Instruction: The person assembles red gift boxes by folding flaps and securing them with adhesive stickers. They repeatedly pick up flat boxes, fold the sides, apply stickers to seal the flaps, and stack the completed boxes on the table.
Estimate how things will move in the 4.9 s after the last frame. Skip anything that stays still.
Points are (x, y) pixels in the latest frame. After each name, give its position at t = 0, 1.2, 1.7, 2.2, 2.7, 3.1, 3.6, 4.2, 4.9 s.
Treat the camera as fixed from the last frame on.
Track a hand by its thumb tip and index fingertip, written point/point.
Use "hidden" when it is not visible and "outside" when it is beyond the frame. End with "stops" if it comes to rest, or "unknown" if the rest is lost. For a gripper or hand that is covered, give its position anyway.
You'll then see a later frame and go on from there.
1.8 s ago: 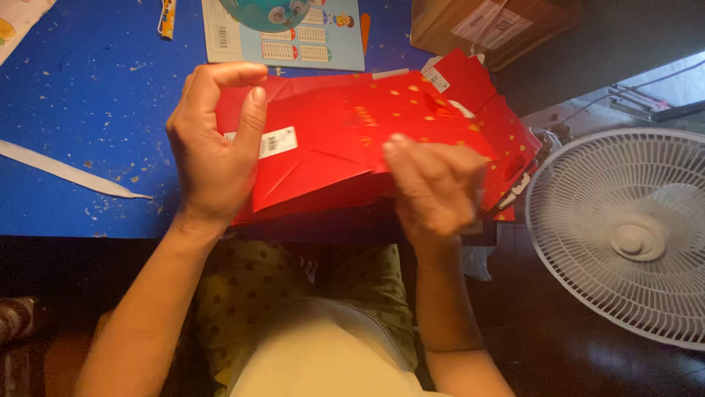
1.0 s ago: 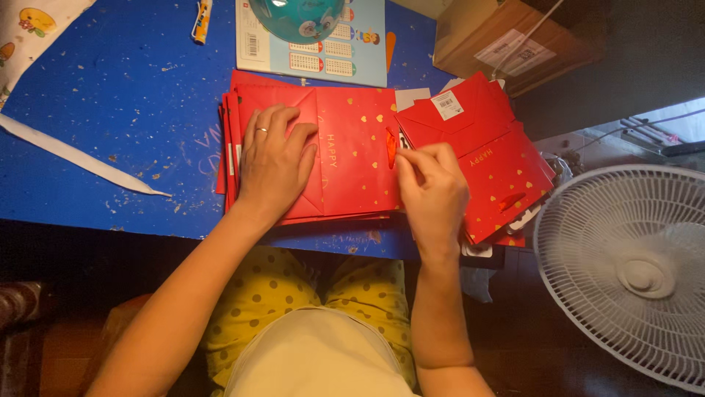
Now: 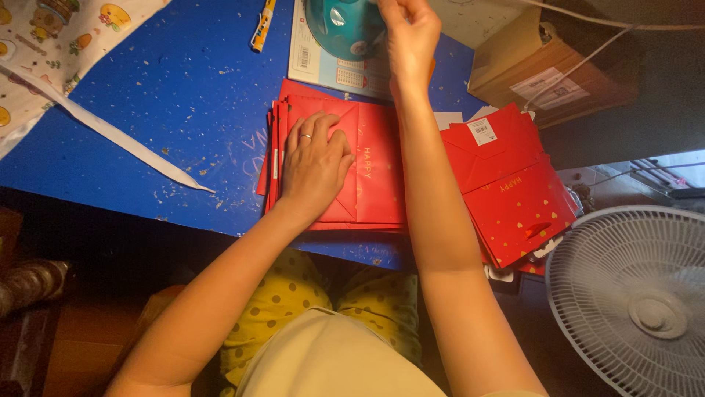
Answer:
red gift bag with gold hearts: (358, 163) (357, 164) (357, 163) (357, 161) (357, 161) (358, 164) (361, 164) (376, 155) (392, 158)
small clear sticker: hidden (359, 161) (357, 165) (359, 163) (363, 164) (365, 164) (370, 165) (379, 157) (396, 162)
left hand: (353, 158)/(342, 149) (338, 153)/(338, 129) (352, 159)/(345, 131) (351, 158)/(347, 136) (369, 182)/(359, 161) (370, 182)/(366, 166) (376, 170)/(360, 174) (456, 259)/(440, 259) (457, 264)/(439, 263)
right hand: outside (372, 162)/(362, 162) (372, 168)/(362, 163) (378, 165)/(369, 163) (389, 165)/(375, 161) (383, 172)/(375, 153) (378, 235)/(391, 184) (401, 211)/(398, 191) (426, 217)/(433, 206)

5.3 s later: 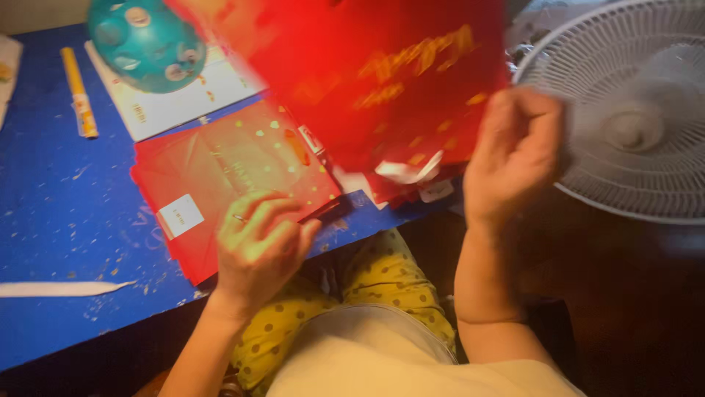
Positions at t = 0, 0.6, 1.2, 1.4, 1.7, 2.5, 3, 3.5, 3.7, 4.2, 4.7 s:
red gift bag with gold hearts: (369, 72) (399, 107) (410, 100) stops
small clear sticker: hidden hidden hidden hidden hidden (232, 172) (233, 183) (228, 186) (226, 187) (236, 187) (236, 187)
left hand: (312, 221)/(291, 234) (255, 192)/(245, 178) (238, 189)/(219, 167) (237, 186)/(217, 165) (237, 186)/(216, 166) (186, 196)/(165, 165) (182, 196)/(152, 169) (191, 191)/(162, 166) (196, 193)/(169, 166) (217, 187)/(192, 166) (243, 196)/(202, 160)
right hand: (505, 94)/(503, 103) (377, 160)/(381, 154) (329, 140)/(327, 99) (227, 125)/(221, 107) (74, 44)/(45, 8) (229, 159)/(230, 158) (233, 175)/(237, 173) (226, 183)/(235, 176) (226, 184)/(234, 173) (247, 176)/(251, 169) (250, 173)/(250, 169)

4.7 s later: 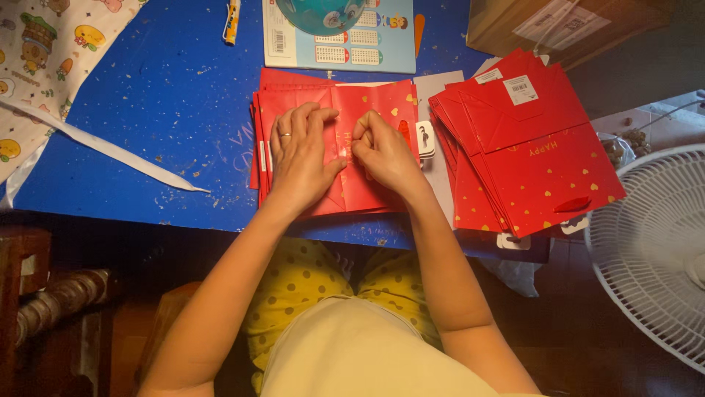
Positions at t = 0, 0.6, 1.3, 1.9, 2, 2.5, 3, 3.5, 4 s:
red gift bag with gold hearts: (340, 149) (339, 149) (342, 149) (341, 150) (342, 149) (519, 41) (619, 96) (534, 138) (534, 138)
left hand: (344, 162)/(331, 112) (349, 153)/(333, 114) (329, 142)/(339, 117) (309, 138)/(321, 117) (305, 134)/(318, 117) (285, 98)/(268, 72) (344, 152)/(339, 123) (344, 152)/(337, 122) (341, 151)/(335, 120)
right hand: (358, 144)/(360, 140) (356, 147)/(359, 141) (359, 191)/(361, 177) (365, 215)/(362, 182) (366, 208)/(362, 182) (558, 128)/(541, 131) (595, 163)/(597, 155) (439, 159)/(443, 147) (353, 12)/(353, 3)

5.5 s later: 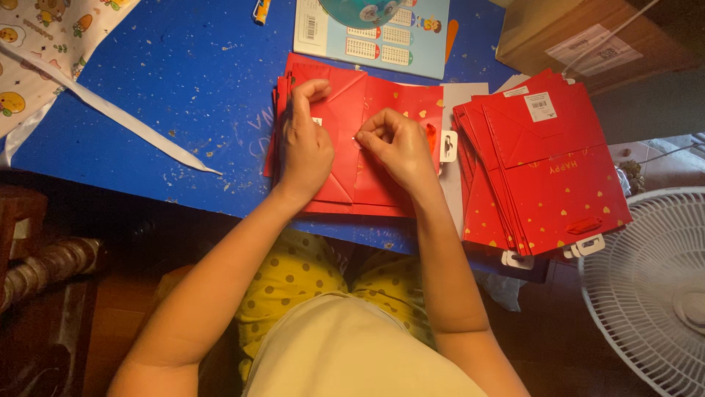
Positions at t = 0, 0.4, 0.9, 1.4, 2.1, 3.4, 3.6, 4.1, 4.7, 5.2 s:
small clear sticker: (356, 137) (354, 140) (356, 144) (356, 149) (359, 149) (367, 149) (364, 147) (363, 147) (368, 151) (368, 151)
left hand: (313, 127)/(320, 85) (321, 129)/(331, 91) (333, 136)/(346, 105) (343, 141)/(353, 111) (346, 141)/(354, 112) (349, 145)/(356, 121) (346, 145)/(356, 121) (346, 146)/(355, 122) (349, 148)/(366, 137) (348, 152)/(349, 164)
right hand: (361, 136)/(365, 133) (355, 138)/(371, 130) (355, 140)/(373, 127) (360, 149)/(380, 135) (361, 165)/(379, 148) (367, 160)/(372, 148) (363, 153)/(372, 150) (366, 155)/(369, 147) (368, 217)/(377, 173) (386, 209)/(388, 182)

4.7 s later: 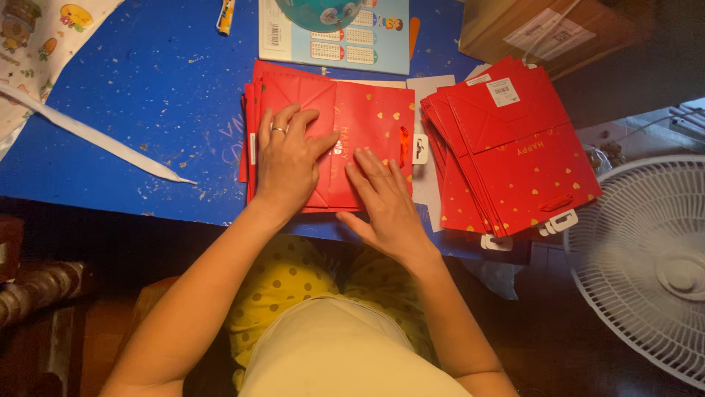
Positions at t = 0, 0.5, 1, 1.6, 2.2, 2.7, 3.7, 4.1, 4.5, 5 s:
red gift bag with gold hearts: (335, 142) (324, 145) (330, 152) (673, 121) (524, 136) stops
small clear sticker: (337, 147) (337, 147) (343, 156) hidden hidden hidden (520, 126) stops
small clear sticker: hidden hidden hidden hidden hidden hidden (301, 30) (330, 143) (325, 144) (324, 145)
left hand: (318, 147)/(334, 134) (316, 149)/(317, 161) (291, 130)/(311, 135) (294, 133)/(314, 129) (308, 140)/(322, 138) (315, 145)/(325, 131) (310, 143)/(315, 126) (313, 163)/(304, 126) (316, 163)/(307, 129) (317, 160)/(310, 145)
right hand: (343, 212)/(347, 167) (361, 203)/(359, 175) (371, 211)/(369, 200) (678, 231)/(668, 224) (394, 140)/(392, 131) (307, 1)/outside (303, 24)/(310, 23) (337, 132)/(343, 135) (332, 139)/(340, 144) (327, 139)/(338, 143)

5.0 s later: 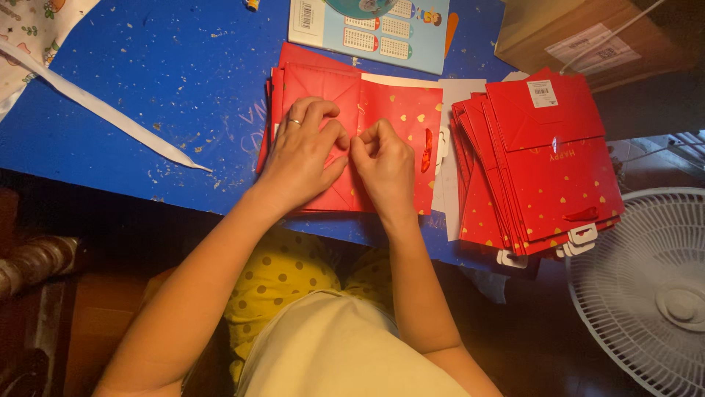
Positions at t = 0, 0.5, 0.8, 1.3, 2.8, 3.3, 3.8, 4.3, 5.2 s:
red gift bag with gold hearts: (359, 143) (358, 142) (358, 142) (360, 144) (358, 145) (358, 146) (361, 145) (364, 141) (581, 168)
small clear sticker: (352, 144) (356, 147) (358, 148) (362, 150) (367, 147) (367, 147) (367, 147) (371, 146) hidden
left hand: (344, 159)/(338, 143) (346, 158)/(341, 143) (346, 159)/(340, 143) (346, 159)/(339, 150) (347, 162)/(355, 137) (368, 181)/(364, 144) (368, 174)/(364, 157) (291, 92)/(303, 84) (358, 163)/(350, 111)
right hand: (356, 138)/(366, 143) (365, 137)/(377, 131) (361, 136)/(380, 133) (355, 159)/(373, 160) (380, 150)/(387, 158) (356, 223)/(371, 176) (356, 222)/(370, 176) (381, 201)/(379, 184) (534, 195)/(552, 178)

